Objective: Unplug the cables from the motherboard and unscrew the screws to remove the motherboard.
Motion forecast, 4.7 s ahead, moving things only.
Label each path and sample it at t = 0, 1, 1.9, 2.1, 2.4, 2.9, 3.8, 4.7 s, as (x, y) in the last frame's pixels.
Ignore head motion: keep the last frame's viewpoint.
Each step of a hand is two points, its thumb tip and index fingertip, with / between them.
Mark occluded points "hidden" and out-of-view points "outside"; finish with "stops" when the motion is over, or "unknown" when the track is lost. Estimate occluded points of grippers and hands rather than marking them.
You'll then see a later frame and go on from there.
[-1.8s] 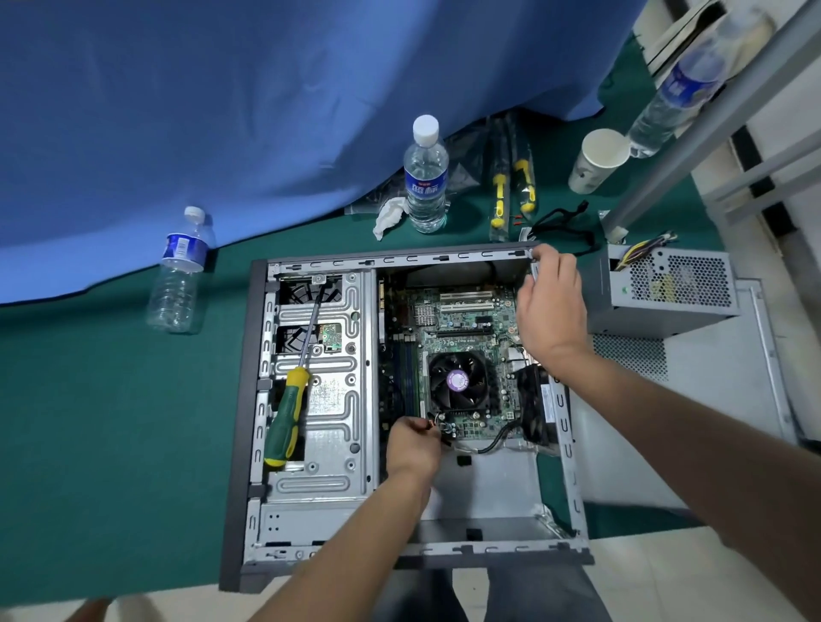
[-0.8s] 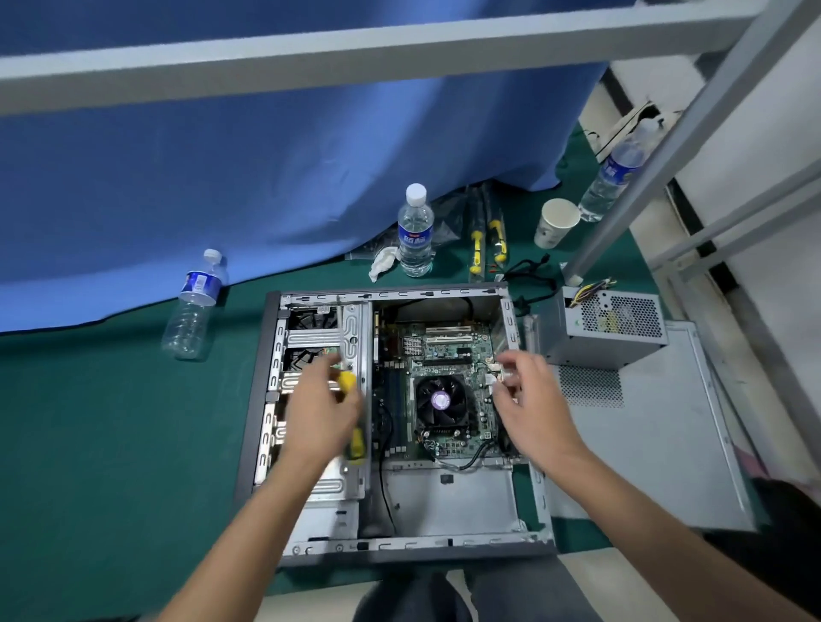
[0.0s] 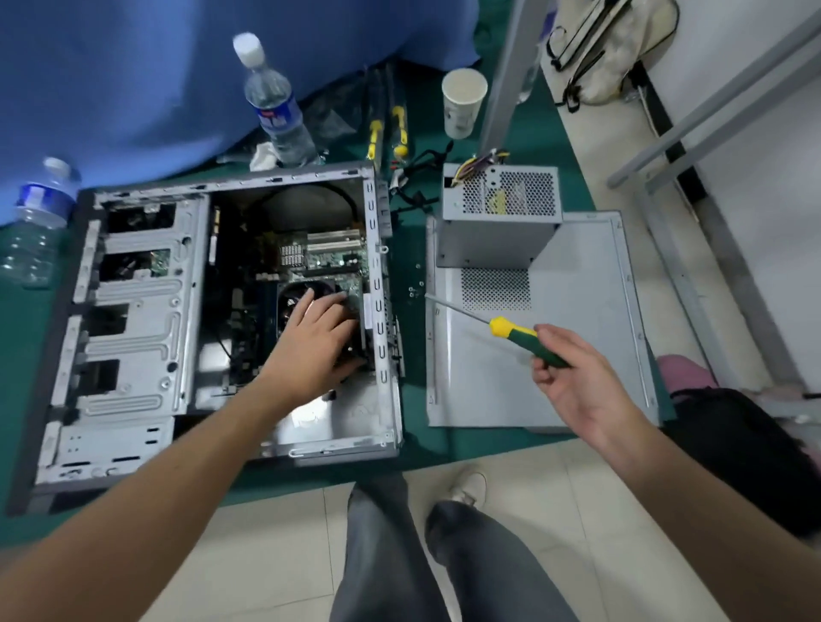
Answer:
green and yellow screwdriver: (505, 330) (477, 337) (477, 338) (477, 339) (477, 336) (474, 328) stops
left hand: (357, 365)/(350, 336) (371, 347)/(360, 349) (364, 346)/(353, 352) (361, 348)/(354, 351) (360, 352)/(357, 352) (362, 348)/(352, 354) stops
right hand: (533, 336)/(531, 333) (504, 319)/(506, 329) (504, 321)/(505, 332) (504, 322)/(506, 332) (502, 320)/(505, 330) (503, 318)/(506, 320) (504, 308)/(505, 307) (502, 302)/(501, 322)

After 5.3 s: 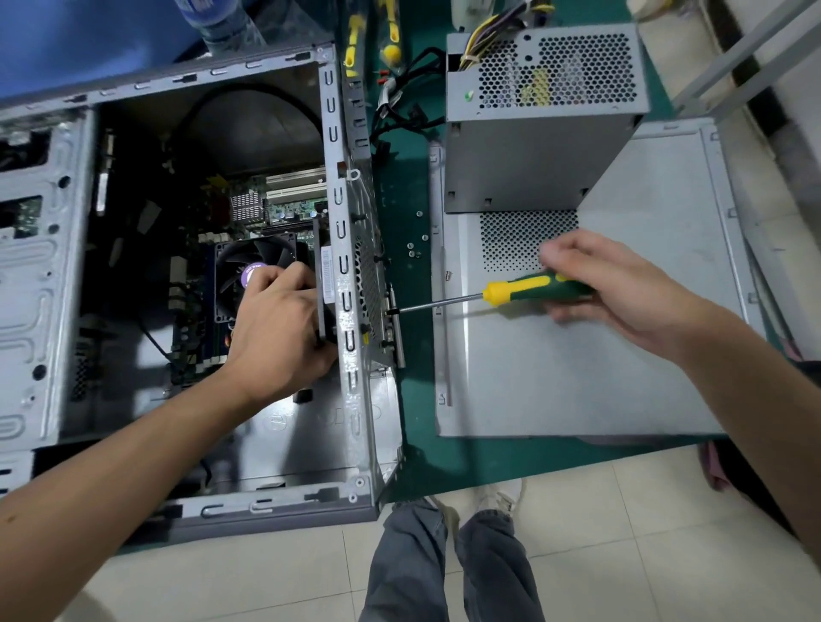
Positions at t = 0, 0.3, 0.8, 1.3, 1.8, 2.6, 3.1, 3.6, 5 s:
green and yellow screwdriver: (499, 292) (500, 291) (500, 297) (499, 294) (500, 291) (500, 300) (500, 292) (501, 295) (515, 296)
right hand: (539, 259)/(543, 265) (544, 266)/(547, 261) (545, 253)/(544, 284) (548, 279)/(552, 263) (549, 260)/(552, 260) (543, 261)/(543, 287) (550, 277)/(556, 259) (543, 274)/(550, 266) (564, 294)/(561, 275)

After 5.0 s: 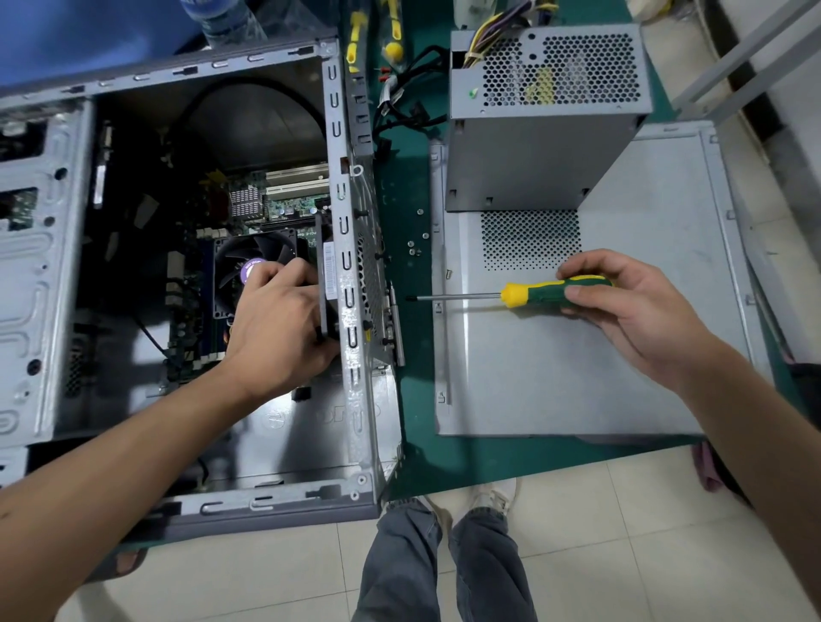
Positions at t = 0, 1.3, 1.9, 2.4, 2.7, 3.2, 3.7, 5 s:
green and yellow screwdriver: (516, 295) (415, 279) (489, 267) (511, 333) (504, 355) (504, 355) (505, 341) (503, 319)
left hand: (341, 326)/(323, 333) (343, 327)/(324, 336) (348, 329)/(324, 337) (355, 331)/(324, 332) stops
right hand: (564, 293)/(561, 274) (399, 295)/(407, 314) (469, 301)/(464, 288) (535, 336)/(516, 321) (523, 347)/(508, 344) (525, 345)/(509, 343) (525, 326)/(514, 318) (553, 305)/(557, 285)

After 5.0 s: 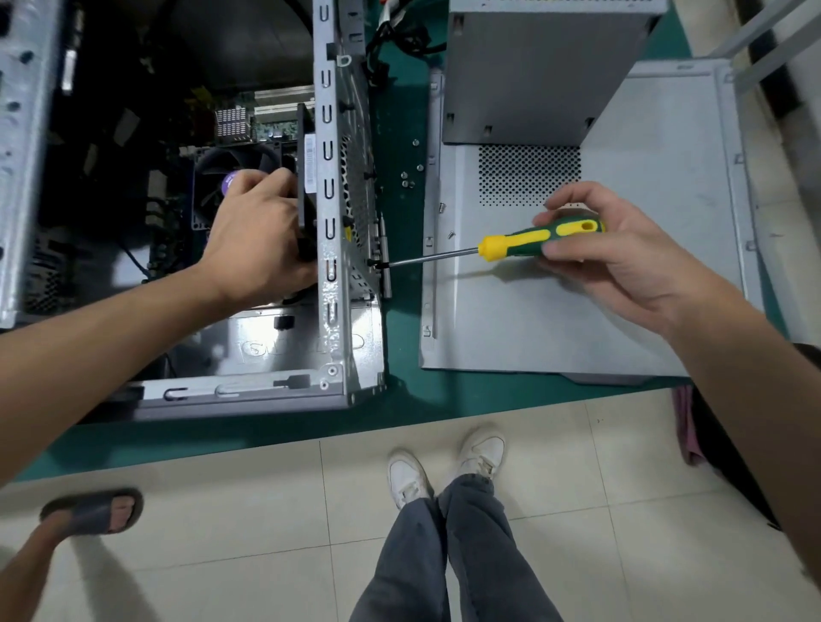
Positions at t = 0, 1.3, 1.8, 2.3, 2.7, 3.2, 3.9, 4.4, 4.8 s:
right hand: (547, 234)/(552, 210) (550, 237)/(555, 214) (541, 216)/(540, 238) (551, 234)/(563, 212) (550, 227)/(556, 204) (542, 219)/(541, 235) (535, 243)/(538, 225) (544, 256)/(550, 209) (544, 245)/(554, 200)

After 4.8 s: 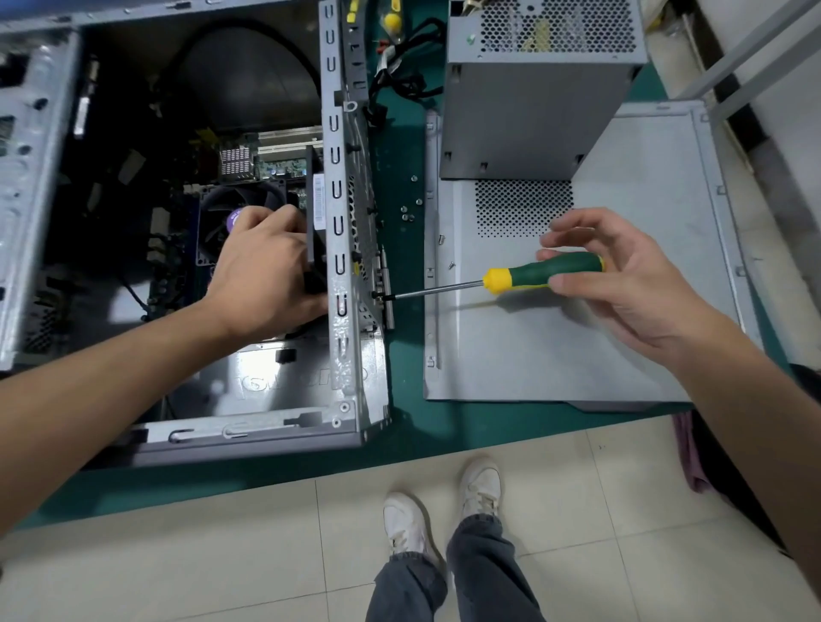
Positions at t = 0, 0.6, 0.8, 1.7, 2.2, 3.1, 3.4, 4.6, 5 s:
green and yellow screwdriver: (499, 280) (499, 288) (497, 287) (467, 283) (408, 267) (475, 154) (296, 32) (311, 82) (307, 72)
short black cable with port connector: hidden hidden hidden hidden hidden hidden hidden (165, 200) (9, 58)
left hand: (348, 278)/(320, 280) (348, 279)/(318, 280) (350, 283)/(316, 280) (351, 280)/(321, 279) (352, 284)/(317, 283) (345, 301)/(314, 285) (335, 308)/(319, 290) (160, 194)/(166, 203) (8, 33)/(29, 12)
right hand: (545, 275)/(553, 232) (550, 256)/(535, 261) (537, 297)/(534, 263) (451, 334)/(454, 323) (387, 296)/(393, 310) (437, 171)/(451, 194) (271, 49)/(322, 53) (325, 124)/(333, 79) (317, 122)/(325, 78)

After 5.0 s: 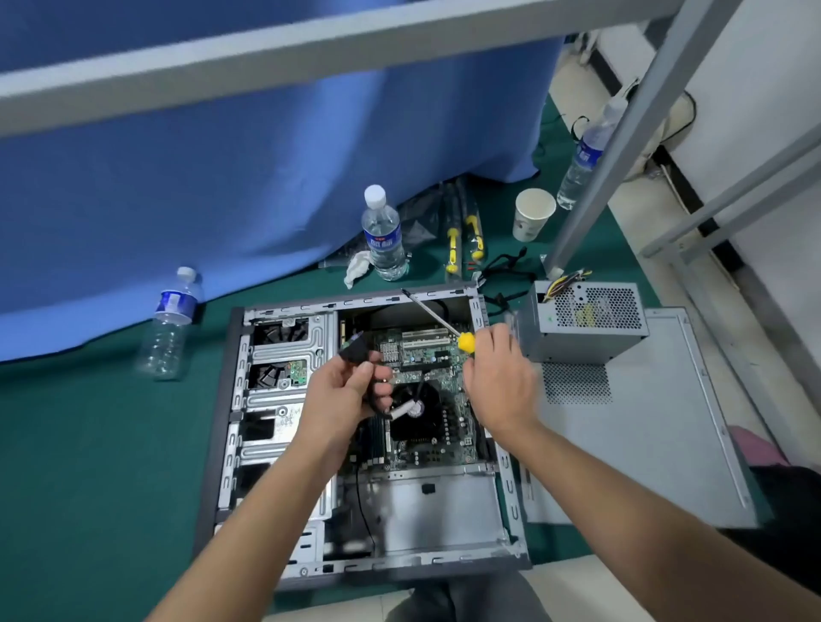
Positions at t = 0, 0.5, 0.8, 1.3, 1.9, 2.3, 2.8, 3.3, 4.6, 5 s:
green and yellow screwdriver: (467, 342) (479, 351) (462, 372) (428, 337) (445, 357) (518, 338) (624, 292) (626, 304) (281, 385) (278, 387)
short black cable with port connector: (368, 378) (369, 395) (369, 381) (379, 390) (415, 389) (478, 361) (586, 298) (589, 304) stops
left hand: (368, 367)/(381, 361) (366, 382)/(380, 371) (366, 373)/(387, 359) (397, 395)/(396, 402) (420, 397)/(427, 389) (516, 375)/(501, 345) (501, 418)/(497, 324) (501, 426)/(492, 333) (288, 403)/(269, 380) (344, 363)/(338, 328)
right hand: (471, 365)/(480, 349) (457, 361)/(465, 370) (425, 389)/(428, 388) (380, 353)/(395, 359) (407, 372)/(421, 360) (493, 343)/(497, 333) (603, 291)/(610, 293) (604, 311)/(599, 296) (472, 380)/(483, 328) (469, 373)/(481, 327)

